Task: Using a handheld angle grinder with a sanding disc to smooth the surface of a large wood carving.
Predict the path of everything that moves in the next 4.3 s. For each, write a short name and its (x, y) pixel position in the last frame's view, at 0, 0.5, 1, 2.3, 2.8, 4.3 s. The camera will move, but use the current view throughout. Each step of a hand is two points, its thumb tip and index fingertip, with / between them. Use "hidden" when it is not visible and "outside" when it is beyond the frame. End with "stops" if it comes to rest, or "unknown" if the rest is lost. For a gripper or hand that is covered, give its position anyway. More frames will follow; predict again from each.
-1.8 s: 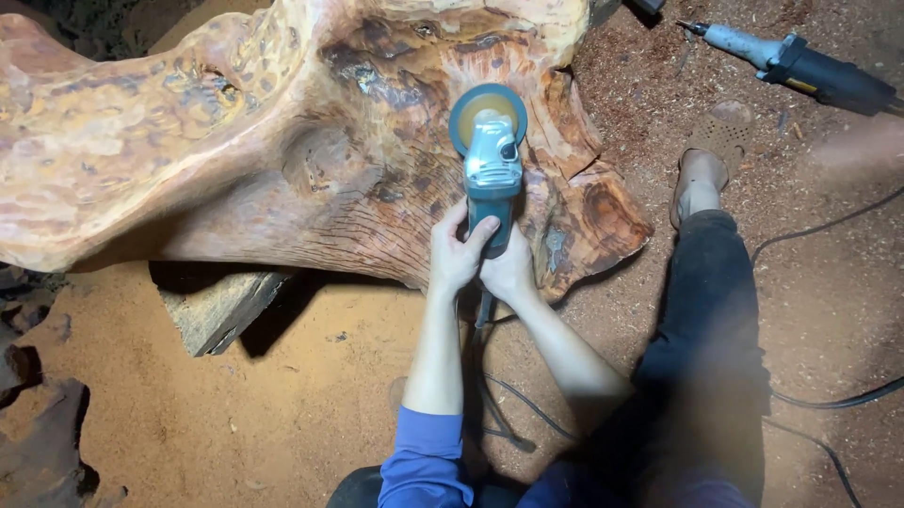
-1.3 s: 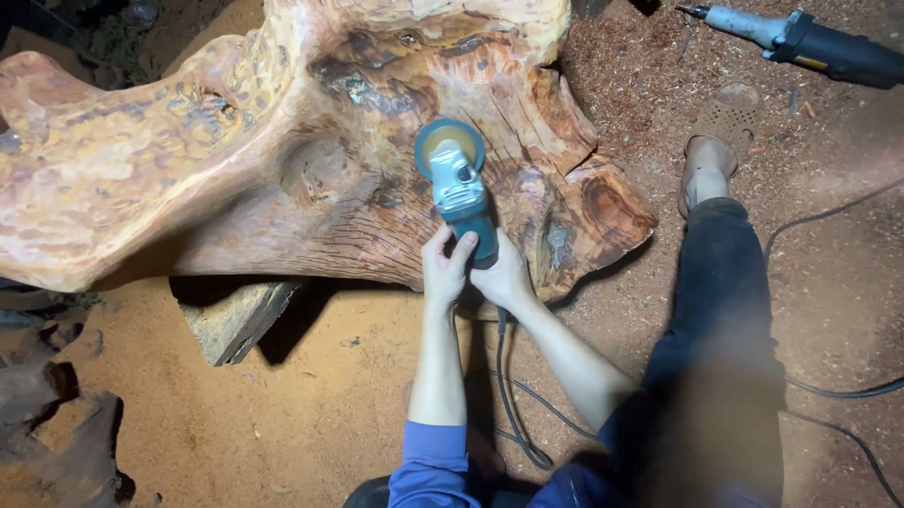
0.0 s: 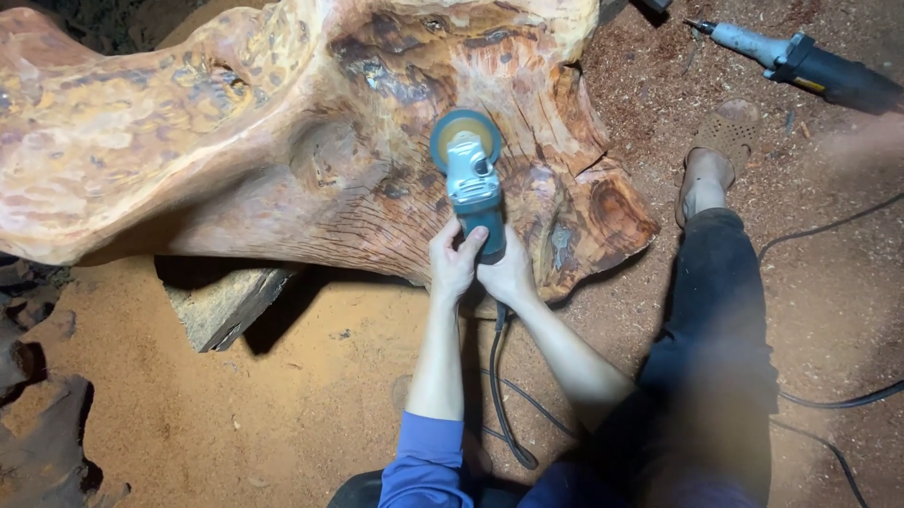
teal angle grinder with sanding disc: (473, 189) (474, 198) (486, 202) (474, 201) (475, 202) (462, 209)
left hand: (486, 225)/(481, 211) (486, 233)/(481, 220) (492, 238)/(485, 226) (487, 236)/(476, 220) (487, 237)/(476, 228) (475, 237)/(471, 234)
right hand: (471, 256)/(484, 241) (468, 263)/(484, 249) (466, 266)/(483, 253) (464, 265)/(476, 252) stops

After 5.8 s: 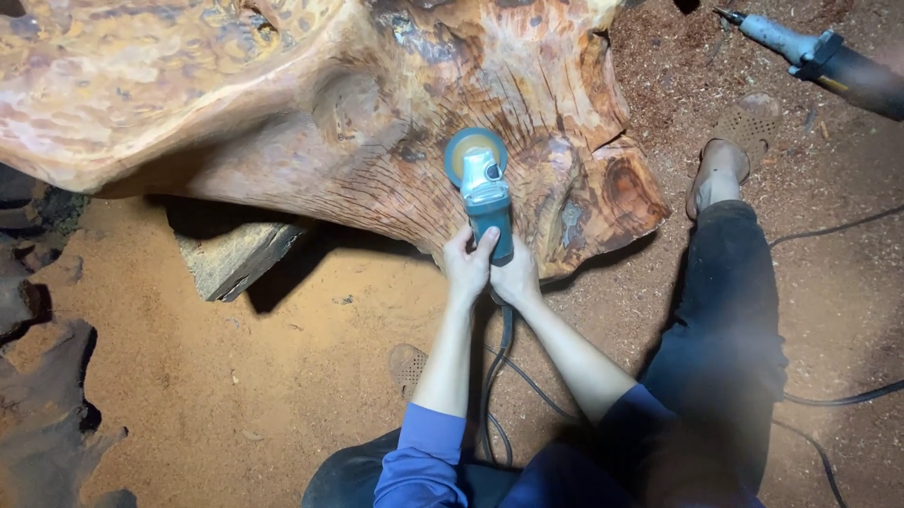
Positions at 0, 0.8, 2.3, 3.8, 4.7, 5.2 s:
teal angle grinder with sanding disc: (486, 196) (495, 193) (481, 210) (468, 216) (484, 221) (489, 223)
left hand: (495, 227)/(491, 222) (504, 227)/(495, 220) (492, 242)/(488, 238) (486, 245)/(480, 245) (495, 253)/(489, 247) (499, 254)/(492, 250)
right hand: (478, 253)/(492, 247) (487, 248)/(495, 247) (481, 263)/(489, 263) (476, 272)/(487, 266) (480, 275)/(492, 271) (482, 274)/(492, 273)

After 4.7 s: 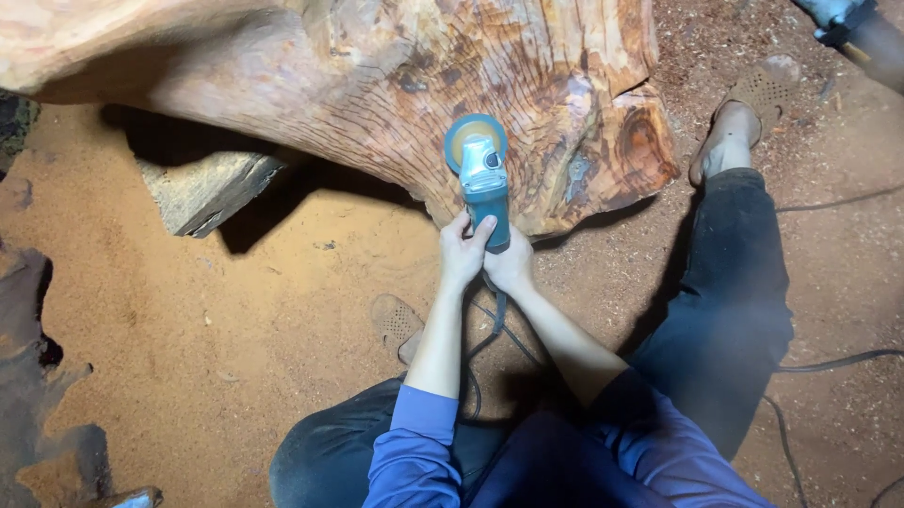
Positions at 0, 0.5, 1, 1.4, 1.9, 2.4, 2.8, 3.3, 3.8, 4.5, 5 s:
teal angle grinder with sanding disc: (484, 182) (489, 184) (473, 189) (482, 191) (452, 186) (469, 187) (456, 187) (453, 180) (449, 167) (427, 173) (427, 165)
left hand: (494, 217)/(487, 211) (497, 218)/(490, 214) (486, 223)/(484, 218) (493, 226)/(485, 220) (477, 218)/(456, 218) (486, 220)/(469, 216) (471, 218)/(468, 216) (468, 212)/(468, 208) (456, 193)/(465, 203) (427, 199)/(441, 217) (430, 194)/(442, 212)
right hand: (475, 239)/(488, 236) (478, 238)/(488, 238) (473, 243)/(486, 242) (476, 245)/(486, 242) (462, 249)/(466, 248) (465, 247)/(471, 245) (458, 247)/(470, 239) (463, 243)/(485, 223) (474, 228)/(492, 204) (463, 228)/(479, 206) (458, 223)/(475, 201)

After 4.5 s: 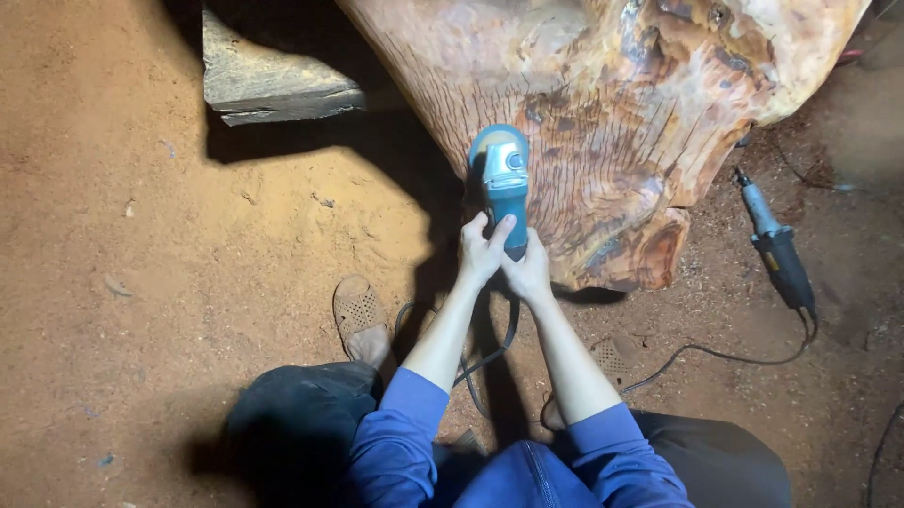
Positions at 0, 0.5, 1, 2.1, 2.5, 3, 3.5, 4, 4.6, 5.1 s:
teal angle grinder with sanding disc: (506, 188) (513, 182) (507, 184) (499, 171) (523, 175) (526, 190) (522, 190) stops
left hand: (516, 212)/(504, 232) (522, 210)/(508, 229) (516, 213)/(502, 225) (503, 212)/(499, 201) (527, 211)/(521, 210) (535, 217)/(525, 224) (530, 213)/(516, 234) (530, 208)/(515, 233) (528, 213)/(517, 230) (525, 218)/(518, 228)
right hand: (493, 249)/(512, 239) (494, 243)/(514, 233) (485, 242)/(504, 231) (479, 232)/(502, 212) (489, 234)/(512, 223) (505, 237)/(517, 240) (505, 241)/(517, 241) (505, 243)/(524, 230) (510, 247)/(520, 237) (502, 245)/(517, 238)

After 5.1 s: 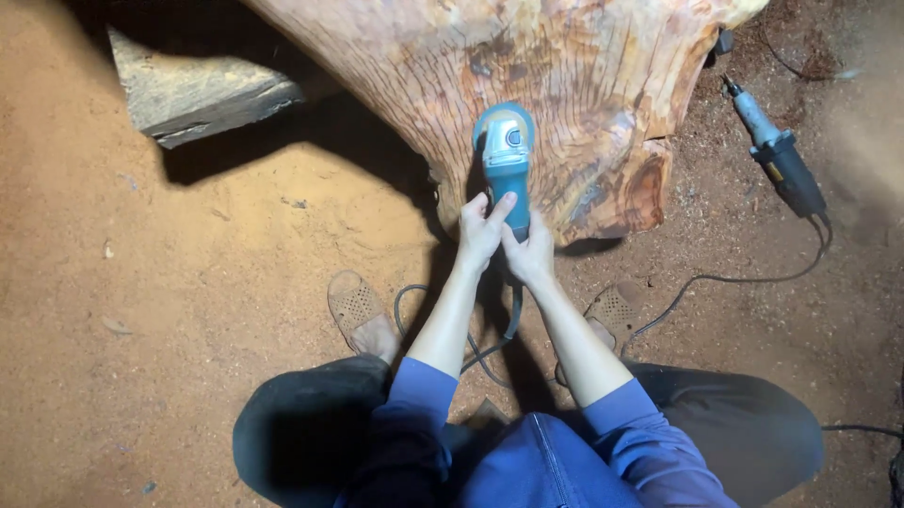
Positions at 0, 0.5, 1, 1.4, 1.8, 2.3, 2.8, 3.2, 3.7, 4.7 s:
teal angle grinder with sanding disc: (506, 167) (503, 172) (500, 175) (510, 169) (399, 179) (305, 139) (342, 132) (417, 153) (515, 186) (561, 196)
left hand: (515, 195)/(511, 206) (514, 197)/(511, 202) (518, 201)/(512, 213) (537, 208)/(515, 209) (451, 227)/(438, 191) (364, 193)/(349, 160) (394, 189)/(380, 160) (461, 213)/(444, 184) (518, 220)/(521, 216) (551, 225)/(550, 225)
right hand: (498, 226)/(514, 216) (504, 228)/(518, 212) (497, 229)/(517, 217) (501, 228)/(519, 210) (453, 289)/(460, 271) (432, 391)/(425, 397) (441, 460)/(427, 480) (441, 273)/(457, 221) (484, 254)/(515, 241) (507, 249)/(538, 248)

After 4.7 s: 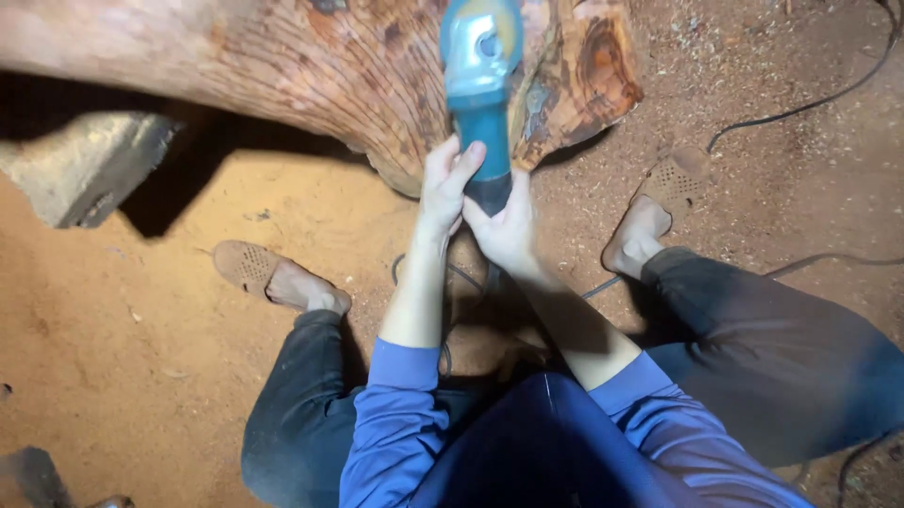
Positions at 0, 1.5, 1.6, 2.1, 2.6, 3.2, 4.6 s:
teal angle grinder with sanding disc: (479, 96) (475, 128) (474, 132) (472, 140) (514, 134) (517, 95) (475, 62)
left hand: (480, 141)/(485, 138) (488, 174)/(491, 168) (489, 175)/(490, 169) (493, 178)/(493, 178) (549, 178)/(529, 161) (547, 142)/(537, 143) (490, 98)/(498, 111)
right hand: (453, 193)/(492, 168) (478, 219)/(506, 188) (476, 221)/(505, 188) (490, 226)/(513, 184) (515, 229)/(526, 187) (510, 199)/(534, 179) (496, 168)/(515, 156)

